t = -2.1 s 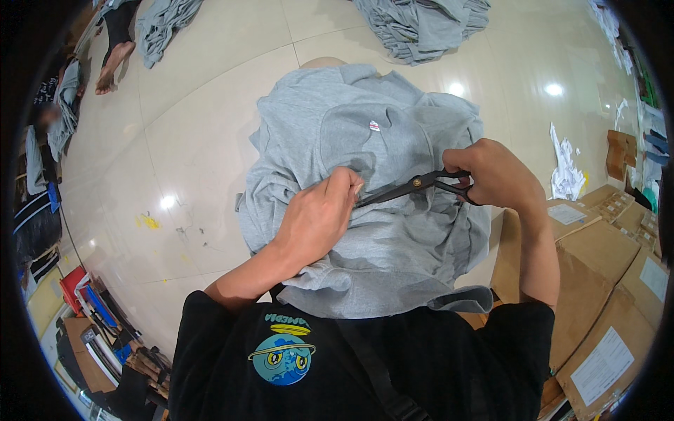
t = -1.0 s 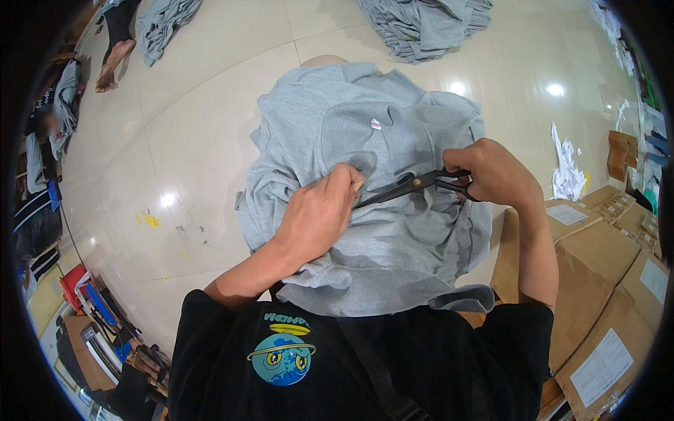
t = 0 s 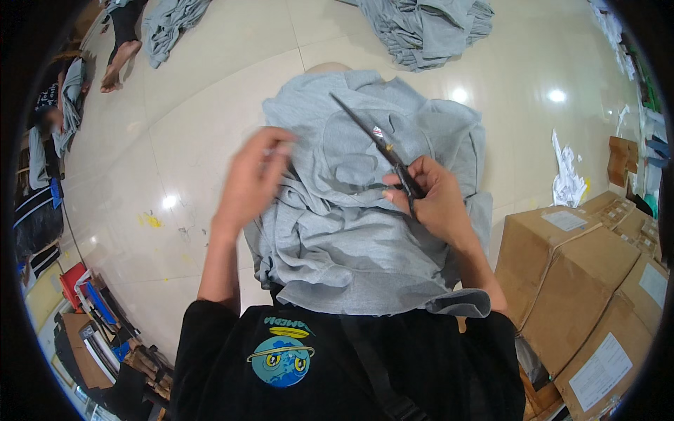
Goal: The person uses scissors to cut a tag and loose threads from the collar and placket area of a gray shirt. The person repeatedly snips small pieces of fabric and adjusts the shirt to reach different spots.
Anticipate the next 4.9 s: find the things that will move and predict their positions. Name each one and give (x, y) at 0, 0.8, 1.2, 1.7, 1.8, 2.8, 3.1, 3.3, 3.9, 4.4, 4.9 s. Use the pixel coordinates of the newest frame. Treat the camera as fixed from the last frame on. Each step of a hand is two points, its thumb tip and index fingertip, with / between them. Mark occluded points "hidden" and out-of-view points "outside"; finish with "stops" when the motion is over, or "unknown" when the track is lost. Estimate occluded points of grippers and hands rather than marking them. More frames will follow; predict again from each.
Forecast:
black tailor's scissors: (389, 151) (397, 183) (429, 179) (428, 191) (424, 190) (420, 184) (442, 177) (476, 164) (419, 169) (450, 170) (448, 212)
left hand: (278, 152)/(280, 147) (367, 201)/(369, 191) (360, 177)/(351, 171) (362, 169)/(351, 170) (362, 170)/(351, 170) (365, 168)/(354, 168) (255, 122)/(255, 121) (170, 165)/(162, 167) (382, 198)/(388, 183) (391, 190)/(386, 183) (386, 168)/(377, 169)
right hand: (386, 193)/(406, 186) (389, 218)/(404, 212) (437, 211)/(454, 205) (467, 212)/(471, 203) (462, 210)/(469, 201) (463, 204)/(467, 194) (477, 201)/(485, 192) (491, 200)/(504, 190) (414, 202)/(431, 200) (433, 201)/(450, 203) (457, 242)/(475, 234)

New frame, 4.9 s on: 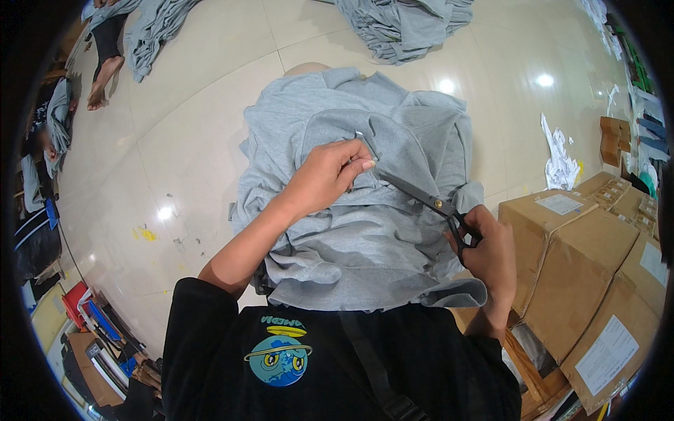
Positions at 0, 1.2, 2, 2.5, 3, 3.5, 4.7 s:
black tailor's scissors: (438, 204) (425, 201) (426, 195) (470, 172) (465, 170) (470, 176) (454, 212)
left hand: (371, 164)/(363, 165) (373, 168)/(367, 169) (370, 158)/(365, 157) (165, 190)/(162, 193) (379, 188)/(378, 183) (376, 182)/(368, 181) (377, 151)/(375, 164)
right hand: (449, 234)/(467, 225) (448, 234)/(459, 221) (449, 226)/(460, 215) (467, 207)/(485, 208) (455, 204)/(475, 207) (461, 211)/(481, 212) (475, 241)/(487, 230)

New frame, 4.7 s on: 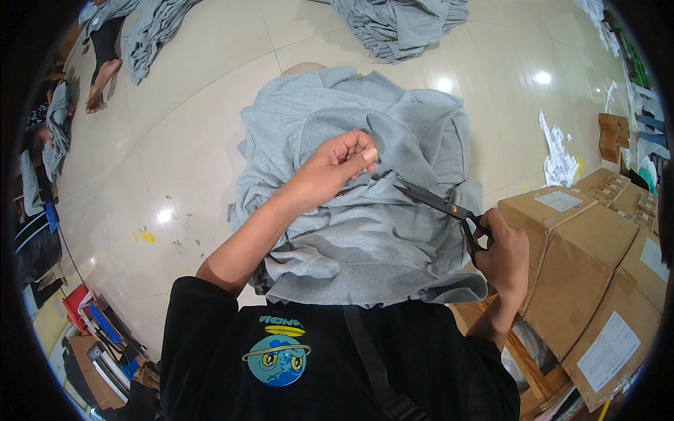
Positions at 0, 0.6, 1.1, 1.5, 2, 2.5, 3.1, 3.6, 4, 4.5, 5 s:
black tailor's scissors: (453, 209) (450, 203) (447, 201) (448, 200) (431, 197) (428, 197) (424, 195) (452, 213) (446, 203) (464, 201) (470, 184)
left hand: (374, 150)/(372, 163) (375, 152)/(376, 162) (376, 150)/(376, 162) (372, 147)/(374, 158) (377, 148)/(378, 158) (380, 152)/(381, 162) (380, 152)/(382, 162) (403, 147)/(399, 158) (404, 146)/(402, 157) (266, 112)/(271, 110) (206, 171)/(205, 163)
right hand: (474, 238)/(486, 228) (474, 229)/(484, 222) (470, 227)/(482, 221) (470, 228)/(482, 220) (459, 223)/(469, 217) (458, 220)/(467, 214) (454, 217)/(463, 211) (473, 242)/(484, 233) (469, 228)/(480, 222) (479, 230)/(492, 222) (482, 221)/(497, 211)

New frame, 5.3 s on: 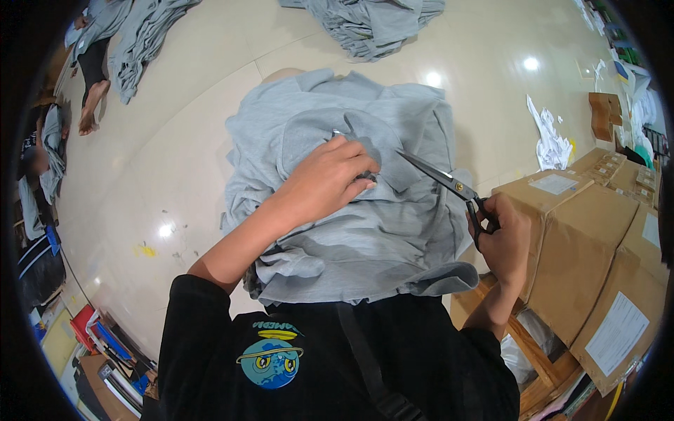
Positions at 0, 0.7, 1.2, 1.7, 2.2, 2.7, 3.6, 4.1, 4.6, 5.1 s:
black tailor's scissors: (459, 188) (449, 199) (450, 195) (450, 196) (449, 196) (426, 190) (428, 176) (397, 147) (456, 81) (469, 89)
left hand: (369, 185)/(370, 174) (363, 173)/(359, 172) (372, 176)/(364, 172) (369, 173)/(359, 174) (367, 172)/(358, 175) (364, 166)/(354, 168) (248, 129)/(255, 138) (218, 180)/(208, 161) (318, 184)/(309, 173) (333, 184)/(328, 178)
right hand: (472, 223)/(486, 211) (472, 231)/(482, 216) (472, 230)/(482, 215) (472, 229)/(483, 214) (473, 230)/(480, 214) (459, 217)/(464, 205) (457, 203)/(466, 190) (399, 183)/(427, 168) (430, 99)/(432, 107) (441, 112)/(443, 118)

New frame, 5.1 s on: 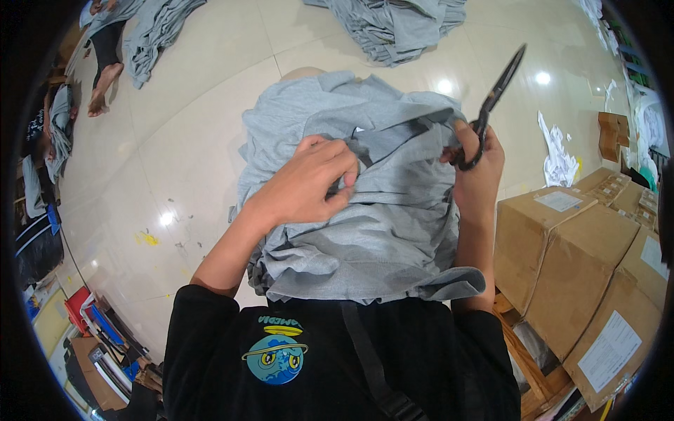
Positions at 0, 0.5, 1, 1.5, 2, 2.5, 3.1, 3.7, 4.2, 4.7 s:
black tailor's scissors: (489, 103) (500, 181) (497, 177) (502, 150) (497, 108) (472, 97) (462, 92) (466, 109) (487, 131) (425, 205)
gray polo shirt: (361, 205) (365, 229) (364, 224) (363, 208) (359, 194) (359, 193) (365, 197) (369, 199) stops
left hand: (350, 186)/(345, 179) (345, 245)/(343, 238) (329, 192)/(317, 177) (284, 110)/(285, 107) (273, 83)/(281, 77) (321, 102)/(292, 73) (405, 130)/(402, 124) (391, 117)/(391, 126) (390, 116)/(394, 125) (397, 120)/(396, 123)
right hand: (461, 124)/(461, 130) (469, 199)/(475, 204) (465, 200)/(472, 205) (468, 175)/(476, 184) (467, 127)/(470, 136) (446, 124)/(449, 129) (432, 119)/(437, 125) (438, 130)/(440, 137) (457, 158)/(456, 169) (430, 241)/(434, 271)

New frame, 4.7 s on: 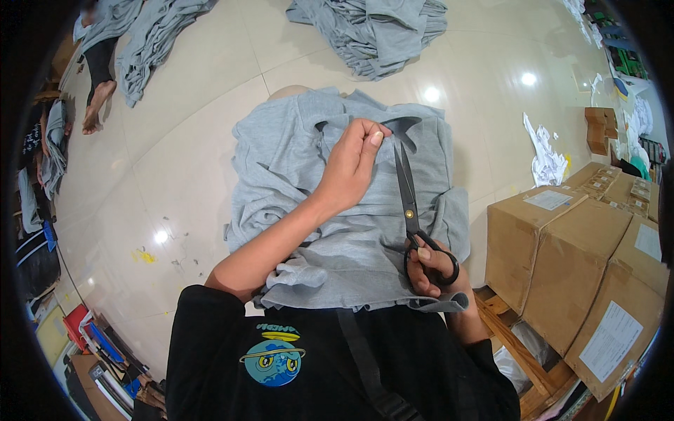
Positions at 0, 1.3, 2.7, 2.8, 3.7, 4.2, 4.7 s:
black tailor's scissors: (410, 214) (404, 208) (426, 91) (427, 91) (438, 148) (400, 207) (400, 201)
left hand: (378, 134)/(377, 137) (381, 143)/(382, 149) (298, 167)/(290, 156) (320, 168)/(310, 151) (380, 135)/(377, 140) (382, 137)/(378, 142) (387, 140)/(381, 141)
right hand: (416, 248)/(422, 277) (410, 240)/(423, 275) (403, 120)/(412, 129) (401, 121)/(411, 129) (418, 171)/(418, 186) (413, 236)/(400, 258) (408, 230)/(406, 270)

